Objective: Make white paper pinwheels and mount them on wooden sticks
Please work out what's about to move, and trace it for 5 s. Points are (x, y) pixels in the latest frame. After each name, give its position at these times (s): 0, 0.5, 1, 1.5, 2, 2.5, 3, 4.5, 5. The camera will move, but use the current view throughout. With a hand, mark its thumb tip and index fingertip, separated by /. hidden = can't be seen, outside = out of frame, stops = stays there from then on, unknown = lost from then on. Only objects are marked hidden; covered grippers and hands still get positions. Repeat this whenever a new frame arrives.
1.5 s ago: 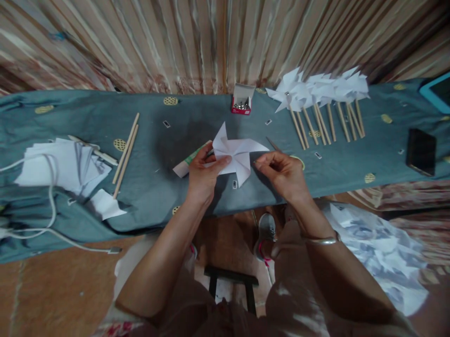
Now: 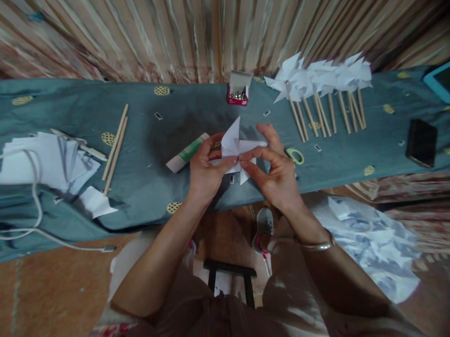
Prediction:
white paper pinwheel: (238, 156) (238, 157) (237, 157) (238, 157) (239, 158) (238, 157) (238, 158) (244, 169) (244, 170)
left hand: (241, 157)/(225, 138) (242, 158)/(226, 138) (243, 158)/(225, 138) (241, 157)/(227, 138) (241, 160)/(229, 139) (242, 158)/(228, 138) (241, 159)/(227, 139) (247, 172)/(240, 168) (248, 171)/(240, 167)
right hand: (242, 162)/(241, 162) (242, 161)/(241, 162) (242, 161)/(242, 162) (241, 161)/(242, 163) (241, 162)/(242, 162) (242, 162)/(243, 161) (241, 160)/(254, 136) (243, 175)/(245, 170) (244, 174)/(244, 170)

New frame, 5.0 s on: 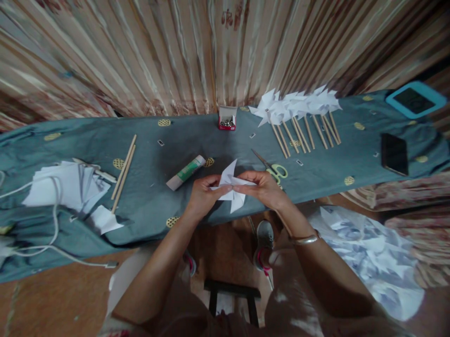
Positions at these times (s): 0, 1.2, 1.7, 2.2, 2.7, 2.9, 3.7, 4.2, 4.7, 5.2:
white paper pinwheel: (233, 186) (232, 184) (232, 185) (232, 185) (232, 183) (232, 183) (231, 185) (229, 183) (229, 175) (228, 174)
left hand: (235, 187)/(230, 184) (235, 186)/(229, 182) (236, 186)/(228, 182) (235, 185)/(227, 181) (234, 185)/(227, 180) (234, 186)/(227, 180) (234, 186)/(227, 180) (232, 184)/(226, 179) (210, 170)/(216, 174) (183, 162)/(188, 171)
right hand: (232, 190)/(233, 186) (232, 188)/(234, 184) (231, 188)/(233, 183) (231, 187)/(232, 182) (233, 185)/(234, 181) (233, 187)/(234, 183) (231, 188)/(233, 186) (230, 186)/(230, 183) (232, 177)/(230, 171) (230, 175)/(228, 169)

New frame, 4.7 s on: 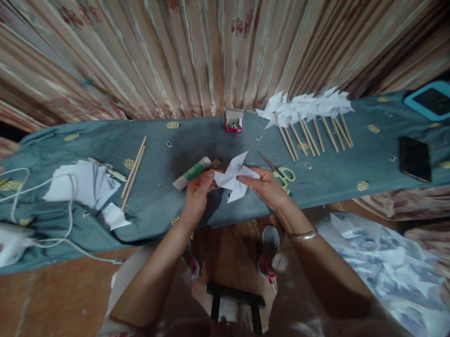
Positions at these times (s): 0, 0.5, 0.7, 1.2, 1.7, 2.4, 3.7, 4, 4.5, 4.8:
white paper pinwheel: (235, 177) (233, 175) (235, 175) (235, 175) (237, 175) (240, 219) (235, 210) stops
wooden stick: (134, 178) (134, 178) (134, 178) (133, 179) (155, 167) (217, 227) (223, 231) stops
left hand: (215, 170)/(222, 176) (190, 162)/(194, 171) (150, 164)/(151, 161) (138, 172)/(134, 169) (158, 169)/(160, 166) (225, 223)/(226, 223) (233, 224)/(230, 232) (234, 223)/(231, 231) stops
right hand: (237, 179)/(236, 172) (236, 176)/(234, 171) (237, 177)/(235, 171) (236, 177)/(235, 170) (239, 176)/(238, 169) (245, 224)/(245, 221) (241, 212)/(239, 213) (240, 209)/(238, 210) stops

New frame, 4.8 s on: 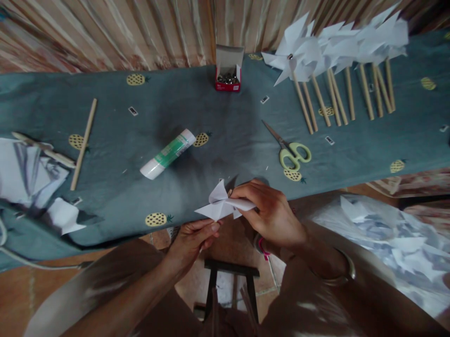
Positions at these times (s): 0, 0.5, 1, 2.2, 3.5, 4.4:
white paper pinwheel: (224, 203) (226, 195) (223, 205) (223, 202) (225, 189) (226, 191)
wooden stick: (211, 229) (213, 228) (209, 232) (211, 227) (208, 247) (223, 245)
left hand: (224, 224)/(223, 224) (225, 226)/(224, 226) (224, 227)/(224, 228) (223, 225)/(223, 227) (220, 240)/(226, 225) (231, 233)/(233, 227)
right hand: (236, 202)/(231, 204) (232, 198)/(230, 196) (233, 204)/(228, 207) (233, 203)/(230, 203) (227, 190)/(232, 190) (224, 198)/(232, 190)

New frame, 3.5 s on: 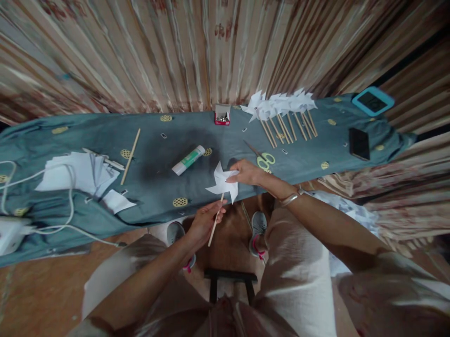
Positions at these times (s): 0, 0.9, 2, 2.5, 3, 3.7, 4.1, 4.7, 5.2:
white paper pinwheel: (225, 182) (226, 181) (227, 180) (232, 167) (236, 148) (234, 134) (233, 134) (233, 135) (239, 139)
wooden stick: (217, 213) (227, 215) (227, 214) (229, 203) (234, 181) (233, 167) (233, 167) (232, 168) (234, 171)
metal thumbtack: hidden hidden hidden (232, 167) (236, 148) (234, 134) (233, 134) (233, 135) (239, 139)
left hand: (226, 202)/(227, 202) (231, 205)/(232, 203) (234, 203)/(234, 202) (238, 190)/(237, 191) (242, 171)/(239, 173) (241, 157)/(238, 162) (240, 157)/(237, 162) (240, 157)/(236, 162) (244, 160)/(240, 165)
right hand: (226, 182)/(229, 182) (225, 185)/(230, 180) (227, 185)/(229, 179) (235, 160)/(234, 159) (254, 139)/(249, 146) (249, 142)/(246, 148) (247, 143)/(243, 148) (243, 148)/(239, 154) (255, 140)/(255, 144)

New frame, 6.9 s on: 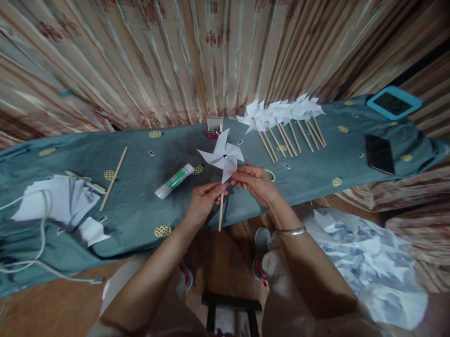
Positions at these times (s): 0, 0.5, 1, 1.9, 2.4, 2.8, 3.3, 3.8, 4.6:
white paper pinwheel: (224, 156) (224, 157) (227, 157) (222, 155) (222, 155) (223, 155) (222, 155) (237, 163) (234, 161)
metal thumbtack: (224, 156) (224, 157) (227, 157) (222, 155) (222, 155) (223, 155) (222, 155) (237, 163) (234, 161)
left hand: (232, 184)/(229, 190) (230, 184)/(229, 186) (232, 186)/(231, 188) (228, 183)/(227, 183) (229, 183)/(228, 183) (229, 183)/(228, 186) (228, 183)/(227, 185) (236, 192)/(233, 195) (232, 190)/(232, 190)
right hand: (230, 175)/(232, 179) (248, 159)/(249, 170) (243, 161)/(247, 163) (234, 171)/(238, 173) (230, 174)/(234, 177) (225, 176)/(227, 180) (249, 158)/(248, 174) (250, 159)/(249, 161) (247, 159)/(248, 166)

